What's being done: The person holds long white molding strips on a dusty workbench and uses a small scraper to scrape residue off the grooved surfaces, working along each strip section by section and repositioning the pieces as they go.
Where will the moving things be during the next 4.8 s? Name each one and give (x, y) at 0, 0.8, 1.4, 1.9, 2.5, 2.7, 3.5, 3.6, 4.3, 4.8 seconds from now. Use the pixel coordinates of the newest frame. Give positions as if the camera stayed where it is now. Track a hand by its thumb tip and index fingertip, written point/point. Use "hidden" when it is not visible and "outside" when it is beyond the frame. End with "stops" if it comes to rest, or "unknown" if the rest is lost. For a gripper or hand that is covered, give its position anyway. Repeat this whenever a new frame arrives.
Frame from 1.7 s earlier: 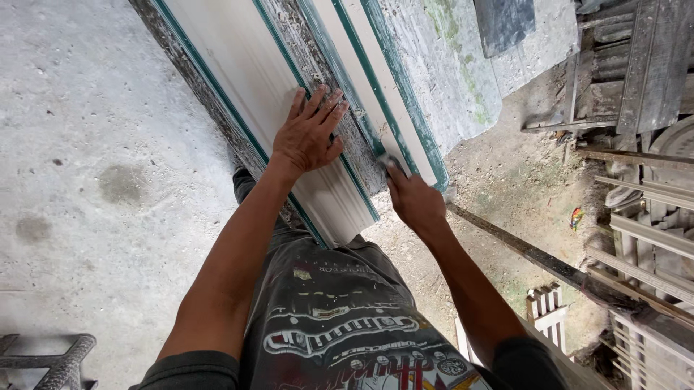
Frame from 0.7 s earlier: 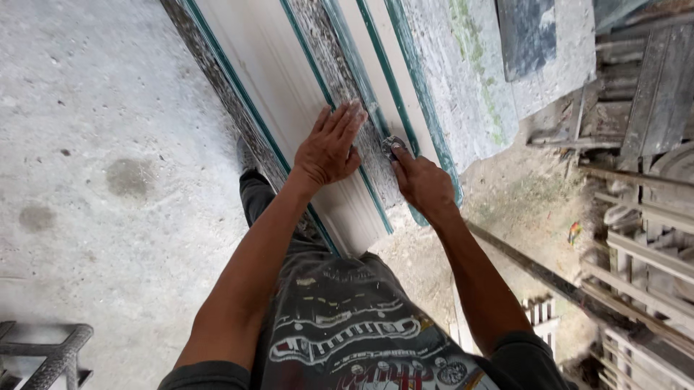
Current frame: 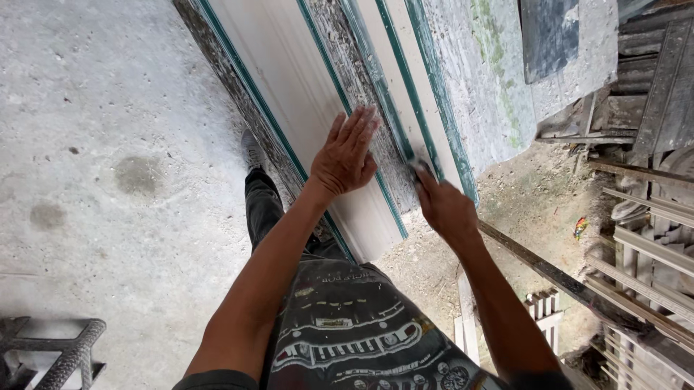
small metal scraper: (418, 165) (387, 99) (370, 57) (368, 47) (362, 27) outside outside outside outside outside
left hand: (366, 153)/(375, 118) (323, 24)/outside (319, 43)/outside (322, 48)/(298, 1) (323, 45)/outside (329, 49)/(304, 2) outside outside outside outside
right hand: (416, 182)/(415, 161) (388, 122)/(391, 103) (371, 81)/(372, 61) (364, 69)/(370, 51) (358, 47)/(364, 30) outside (336, 6)/outside (332, 8)/outside outside outside

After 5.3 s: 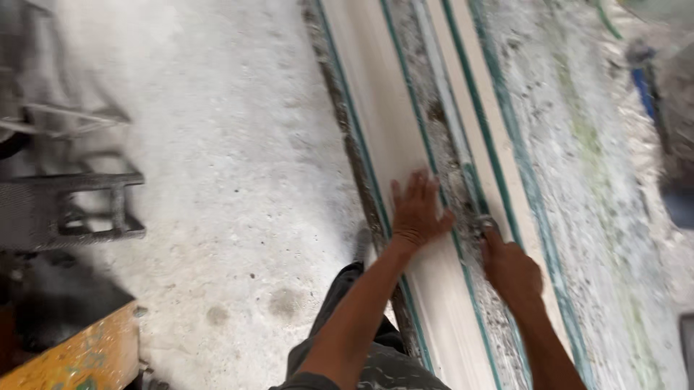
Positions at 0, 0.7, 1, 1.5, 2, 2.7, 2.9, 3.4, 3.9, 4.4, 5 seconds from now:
small metal scraper: (486, 224) (482, 184) (482, 185) (476, 236) (468, 178) (475, 203) (467, 173) (467, 175) (455, 123) (439, 62) (426, 21)
left hand: (451, 205)/(435, 173) (465, 224)/(450, 185) (453, 186)/(442, 137) (429, 137)/(423, 100) (427, 136)/(425, 98) (425, 135)/(420, 96) (427, 139)/(421, 101) (405, 88)/(393, 49) (401, 19)/outside (398, 22)/outside (396, 17)/outside
right hand: (480, 242)/(485, 226) (481, 204)/(489, 185) (478, 207)/(485, 187) (472, 255)/(482, 238) (463, 190)/(469, 179) (467, 220)/(475, 200) (459, 190)/(467, 176) (456, 186)/(467, 178) (445, 133)/(455, 118) (430, 77)/(437, 66) (416, 35)/(424, 19)

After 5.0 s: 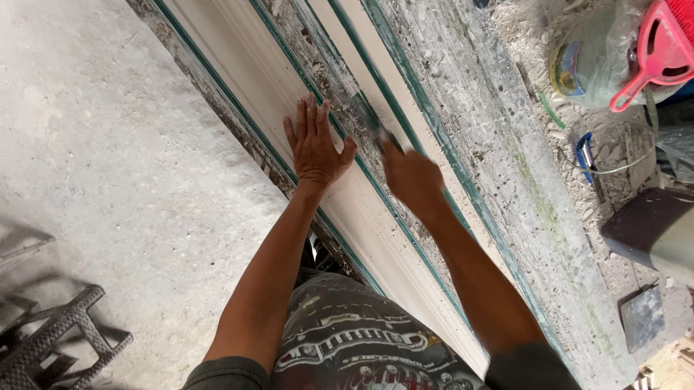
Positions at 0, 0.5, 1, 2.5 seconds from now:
small metal scraper: (383, 136) (352, 86) (346, 73) (299, 1)
left hand: (349, 131)/(323, 95) (364, 152)/(342, 119) (295, 51)/(276, 1) (281, 45)/outside
right hand: (380, 156)/(379, 130) (354, 106)/(357, 90) (342, 89)/(347, 77) (299, 28)/outside

